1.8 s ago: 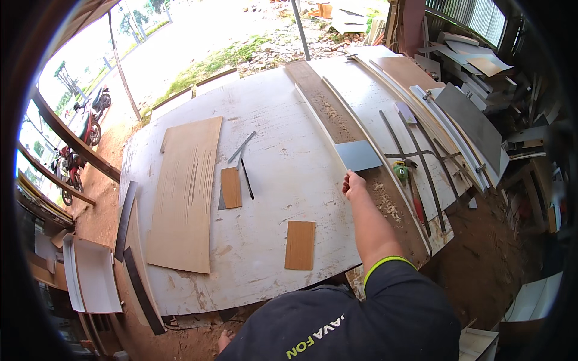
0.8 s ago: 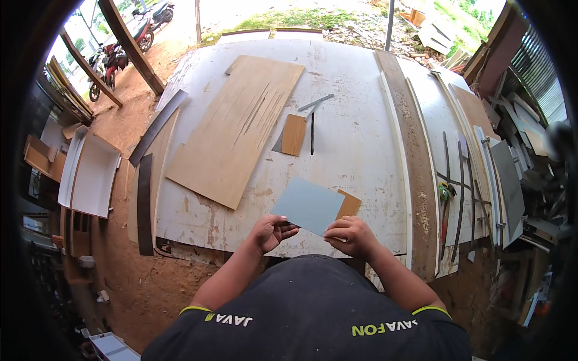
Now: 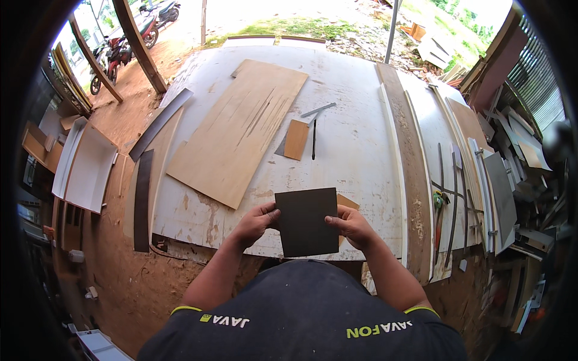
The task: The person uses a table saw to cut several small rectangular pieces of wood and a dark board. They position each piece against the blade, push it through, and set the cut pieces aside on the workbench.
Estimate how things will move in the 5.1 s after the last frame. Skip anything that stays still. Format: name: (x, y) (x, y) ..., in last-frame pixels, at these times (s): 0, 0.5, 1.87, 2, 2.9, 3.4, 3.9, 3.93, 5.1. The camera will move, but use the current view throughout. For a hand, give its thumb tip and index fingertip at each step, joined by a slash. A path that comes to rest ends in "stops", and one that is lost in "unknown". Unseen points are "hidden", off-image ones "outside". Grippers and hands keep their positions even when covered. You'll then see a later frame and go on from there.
grey rectangular laminate panel: (307, 222) (302, 218) (328, 215) (328, 215) (327, 202) (327, 201) (323, 192) (323, 192) hidden
brown wood-grain rectangular piece: (346, 210) (346, 210) (354, 227) (361, 231) (381, 234) stops
left hand: (277, 209)/(287, 208) (279, 193)/(292, 197) (203, 241)/(202, 243) (190, 250)/(188, 257) (190, 252)/(200, 250) (190, 253)/(200, 250) (200, 240)/(184, 246) (202, 235)/(185, 240) unknown
right hand: (328, 217)/(322, 213) (314, 208)/(303, 204) (353, 230)/(364, 202) (364, 234)/(379, 210) (323, 227)/(335, 202) (324, 225)/(335, 200) (321, 216)/(332, 191) (321, 215)/(331, 191) unknown

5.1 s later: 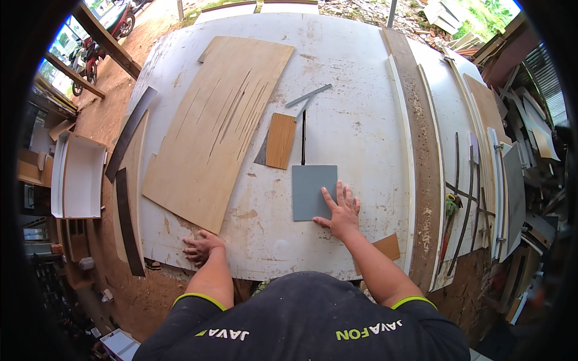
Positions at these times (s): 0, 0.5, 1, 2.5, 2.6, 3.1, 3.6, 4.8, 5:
grey rectangular laminate panel: hidden hidden hidden hidden (314, 186) hidden hidden (315, 164) hidden

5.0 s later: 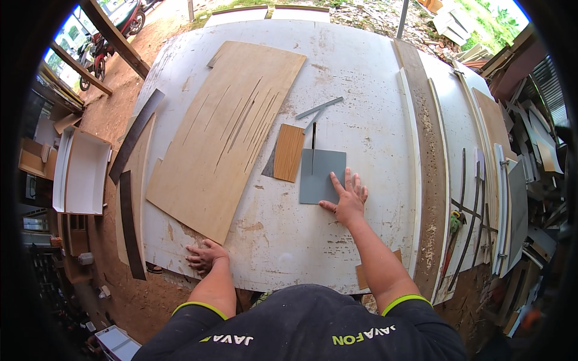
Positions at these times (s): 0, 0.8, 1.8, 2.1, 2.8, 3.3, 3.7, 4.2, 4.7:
grey rectangular laminate panel: hidden hidden (324, 158) (333, 170) (351, 195) (363, 212) (360, 228) (333, 238) (315, 244)

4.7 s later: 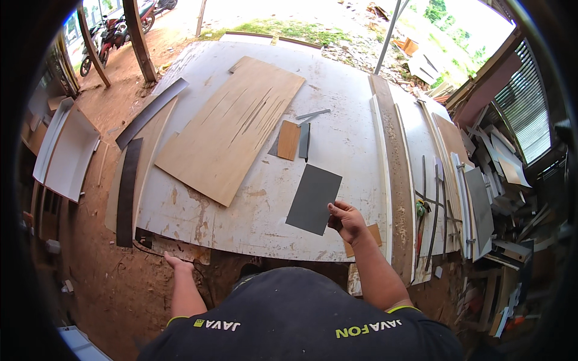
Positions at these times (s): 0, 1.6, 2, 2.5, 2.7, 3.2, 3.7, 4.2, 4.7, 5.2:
grey rectangular laminate panel: (313, 199) (306, 197) (300, 193) (306, 195) (309, 193) (303, 198) (291, 217) (300, 210) (299, 212) (291, 221)
thin pencil: hidden (243, 201) hidden hidden hidden hidden hidden (273, 212) (268, 216) hidden
left hand: (165, 250)/(174, 248) (252, 199)/(254, 209) (262, 217)/(265, 210) (264, 206)/(263, 193) (268, 209)/(269, 193) (257, 201)/(257, 189) (275, 193)/(282, 194) (280, 203)/(280, 208) (271, 209)/(274, 215) (267, 186)/(271, 199)
right hand: (330, 204)/(326, 204) (321, 210)/(315, 211) (320, 201)/(317, 198) (333, 195)/(331, 188) (337, 199)/(343, 176) (337, 203)/(338, 189) (304, 212)/(297, 215) (315, 195)/(305, 201) (322, 195)/(311, 204) (306, 203)/(301, 217)

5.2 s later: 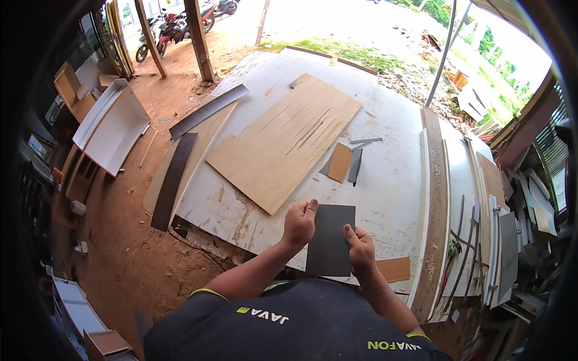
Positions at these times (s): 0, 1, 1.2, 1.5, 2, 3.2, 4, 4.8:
grey rectangular laminate panel: (331, 239) (335, 226) (339, 231) (345, 237) (393, 261) (316, 251) (224, 302) (229, 325)
brown wood-grain rectangular piece: (391, 270) (391, 270) (391, 270) (391, 270) (391, 270) (336, 243) (230, 319) (230, 313)
stacked brown and grey laminate scraps: (339, 162) (339, 162) (339, 162) (339, 162) (339, 162) (339, 162) (339, 162) (320, 183)
left hand: (315, 202)/(317, 215) (304, 212)/(309, 225) (310, 231)/(305, 244) (310, 237)/(307, 247) (296, 229)/(297, 233) (300, 260)/(288, 250) (215, 309)/(219, 309) (226, 330)/(227, 334)
right hand: (349, 225)/(342, 237) (354, 225)/(352, 229) (363, 221)/(358, 225) (374, 226)/(367, 230) (403, 268)/(409, 273) (336, 255)/(343, 248) (297, 185)/(311, 172) (302, 203)/(320, 190)

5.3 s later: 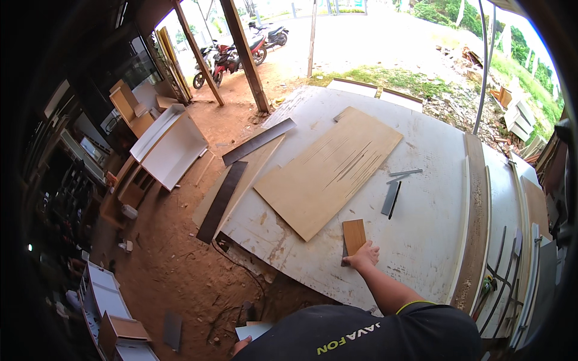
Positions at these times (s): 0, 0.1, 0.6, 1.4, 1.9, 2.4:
grey rectangular laminate panel: (254, 332) (252, 333) (256, 320) (249, 324) (248, 334) (256, 328)
brown wood-grain rectangular piece: (256, 324) (255, 326) (257, 321) (260, 314) (263, 324) (268, 314)
narrow grey offcut strip: (390, 198) (390, 198) (390, 198) (390, 198) (389, 198) (378, 201)
thin pencil: hidden hidden hidden (326, 233) (349, 213) (349, 214)
left hand: (251, 335)/(251, 340) (250, 334)/(250, 339) (250, 321)/(250, 327) (248, 328)/(246, 333) (250, 337)/(248, 341) (253, 332)/(251, 336)
right hand: (348, 258)/(369, 243) (348, 259)/(364, 250) (425, 175)/(419, 172) (327, 237)/(330, 233) (354, 214)/(365, 211) (349, 223)/(361, 215)

